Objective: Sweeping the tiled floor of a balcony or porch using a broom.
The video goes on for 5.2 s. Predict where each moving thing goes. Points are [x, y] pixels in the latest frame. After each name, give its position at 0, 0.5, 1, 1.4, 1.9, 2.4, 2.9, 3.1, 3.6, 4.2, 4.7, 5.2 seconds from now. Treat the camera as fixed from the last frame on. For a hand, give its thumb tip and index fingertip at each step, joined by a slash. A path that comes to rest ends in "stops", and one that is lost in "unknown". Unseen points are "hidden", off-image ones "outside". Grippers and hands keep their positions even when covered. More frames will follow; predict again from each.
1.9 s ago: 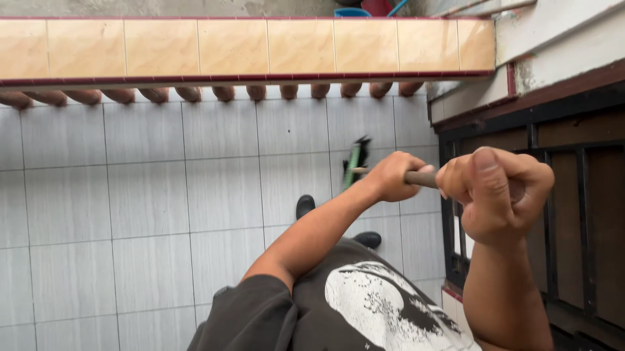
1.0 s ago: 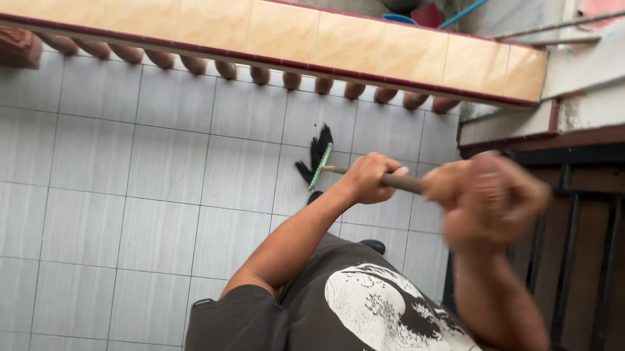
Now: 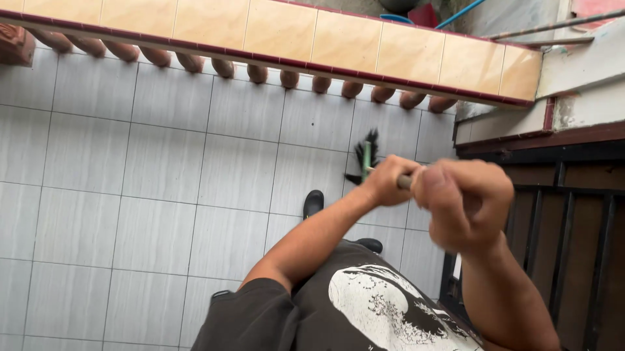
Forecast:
broom with wooden handle and green head: [403, 181] [366, 142] [431, 218] [340, 187] [311, 161] [299, 137] [212, 348] [224, 341] [283, 195] [251, 238] [235, 331] [297, 250]
left hand: [425, 191]/[420, 187] [370, 118]/[360, 128] [443, 191]/[428, 206] [359, 174]/[350, 182] [341, 142]/[324, 156] [335, 151]/[329, 166] outside outside [281, 255]/[293, 270] [245, 326]/[268, 314] outside outside
right hand: [438, 172]/[436, 211] [421, 150]/[413, 181] [556, 292]/[554, 290] [382, 183]/[377, 217] [428, 244]/[415, 239] [309, 197]/[308, 169] [220, 320]/[249, 297] [235, 316]/[245, 305] [275, 176]/[280, 173] [263, 229]/[258, 224] [244, 305]/[238, 307] [293, 222]/[299, 219]

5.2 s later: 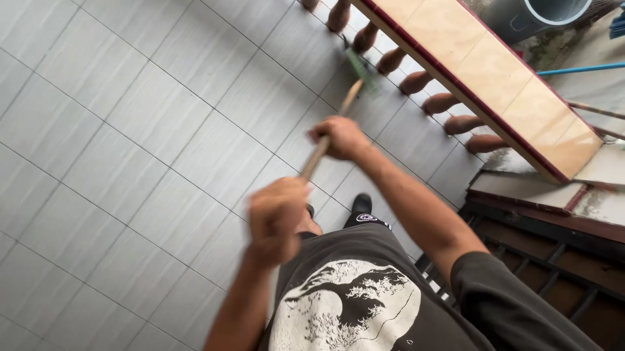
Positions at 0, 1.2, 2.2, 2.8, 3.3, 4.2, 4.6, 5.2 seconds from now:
broom with wooden handle and green head: [319, 150] [461, 229] [317, 89] [300, 36] outside outside outside outside
left hand: [302, 205]/[292, 220] [513, 282]/[494, 302] [333, 123]/[311, 141] [279, 43]/[267, 71] outside outside outside outside
right hand: [313, 142]/[321, 142] [418, 207]/[423, 207] [302, 83]/[317, 93] [293, 38]/[306, 51] outside/[272, 3] [197, 2]/[217, 18] outside outside

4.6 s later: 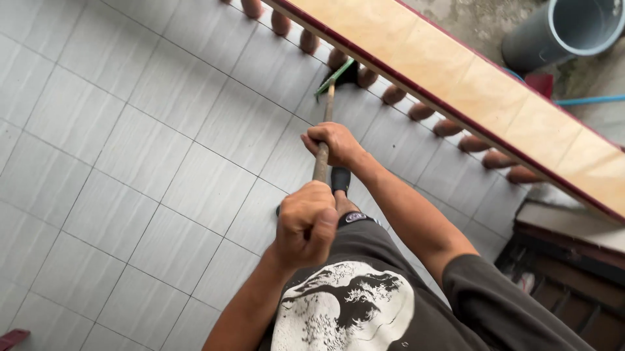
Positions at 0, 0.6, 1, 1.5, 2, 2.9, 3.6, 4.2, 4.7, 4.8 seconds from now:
broom with wooden handle and green head: [322, 156] [280, 140] [292, 128] [271, 133] [286, 138] [194, 236] [198, 210] [132, 214] outside outside
left hand: [333, 208]/[319, 228] [227, 140]/[233, 186] [219, 168]/[232, 195] [233, 164]/[238, 196] [274, 191]/[274, 214] [187, 261]/[179, 295] [113, 305]/[150, 297] [32, 278]/[65, 296] outside outside
right hand: [303, 140]/[319, 147] [265, 144]/[273, 142] [281, 121]/[295, 124] [260, 129]/[272, 131] [270, 127]/[286, 131] [183, 258]/[216, 229] [207, 201]/[226, 195] [167, 199]/[170, 194] [10, 238]/[18, 223] outside/[8, 230]

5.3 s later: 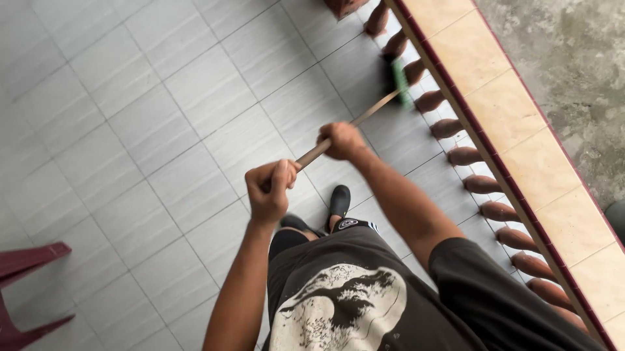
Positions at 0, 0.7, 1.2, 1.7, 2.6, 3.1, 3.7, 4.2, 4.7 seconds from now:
broom with wooden handle and green head: [319, 149] [168, 124] [151, 62] [122, 7] outside outside outside outside outside
left hand: [282, 161]/[285, 190] [58, 97]/[68, 131] outside/[23, 62] outside outside outside [240, 23]/[240, 23] outside outside
right hand: [317, 146]/[322, 146] [186, 141]/[188, 137] [175, 77]/[185, 78] [151, 56]/[157, 53] outside outside outside outside outside

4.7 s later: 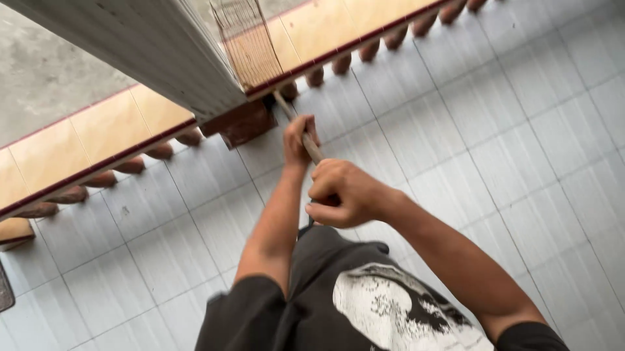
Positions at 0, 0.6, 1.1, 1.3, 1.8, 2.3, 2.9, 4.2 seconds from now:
broom with wooden handle and green head: [311, 146] [353, 144] [352, 137] [398, 154] [365, 144] [358, 128] [386, 136] [457, 71]
left hand: [312, 123]/[314, 128] [362, 121]/[356, 140] [365, 113]/[355, 128] [416, 145]/[396, 153] [385, 150]/[378, 148] [365, 105]/[355, 121] [389, 114]/[375, 123] [446, 62]/[431, 79]
right hand: [311, 210]/[341, 206] [365, 156]/[394, 177] [343, 178]/[379, 185] [449, 229]/[497, 230] [360, 157]/[401, 169] [379, 168]/[411, 172] [417, 181]/[436, 201] [524, 56]/[555, 78]

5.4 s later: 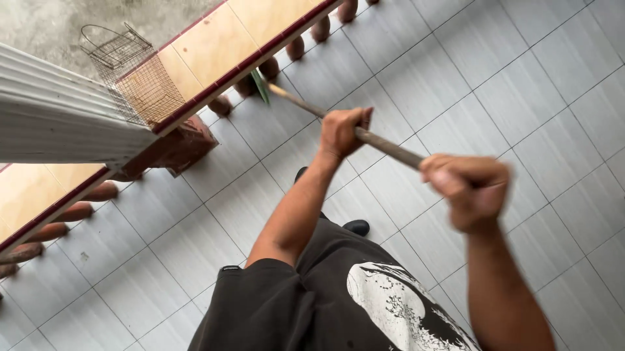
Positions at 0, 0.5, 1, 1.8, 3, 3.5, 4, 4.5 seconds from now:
broom with wooden handle and green head: [368, 137] [404, 128] [384, 48] [429, 20] [547, 22] outside outside outside
left hand: [373, 108]/[359, 125] [400, 100]/[390, 118] [382, 44]/[380, 44] [426, 25]/[421, 37] [520, 44]/[517, 46] outside outside/[479, 1] outside
right hand: [446, 170]/[438, 188] [449, 120]/[481, 155] [442, 55]/[446, 70] outside outside outside outside outside

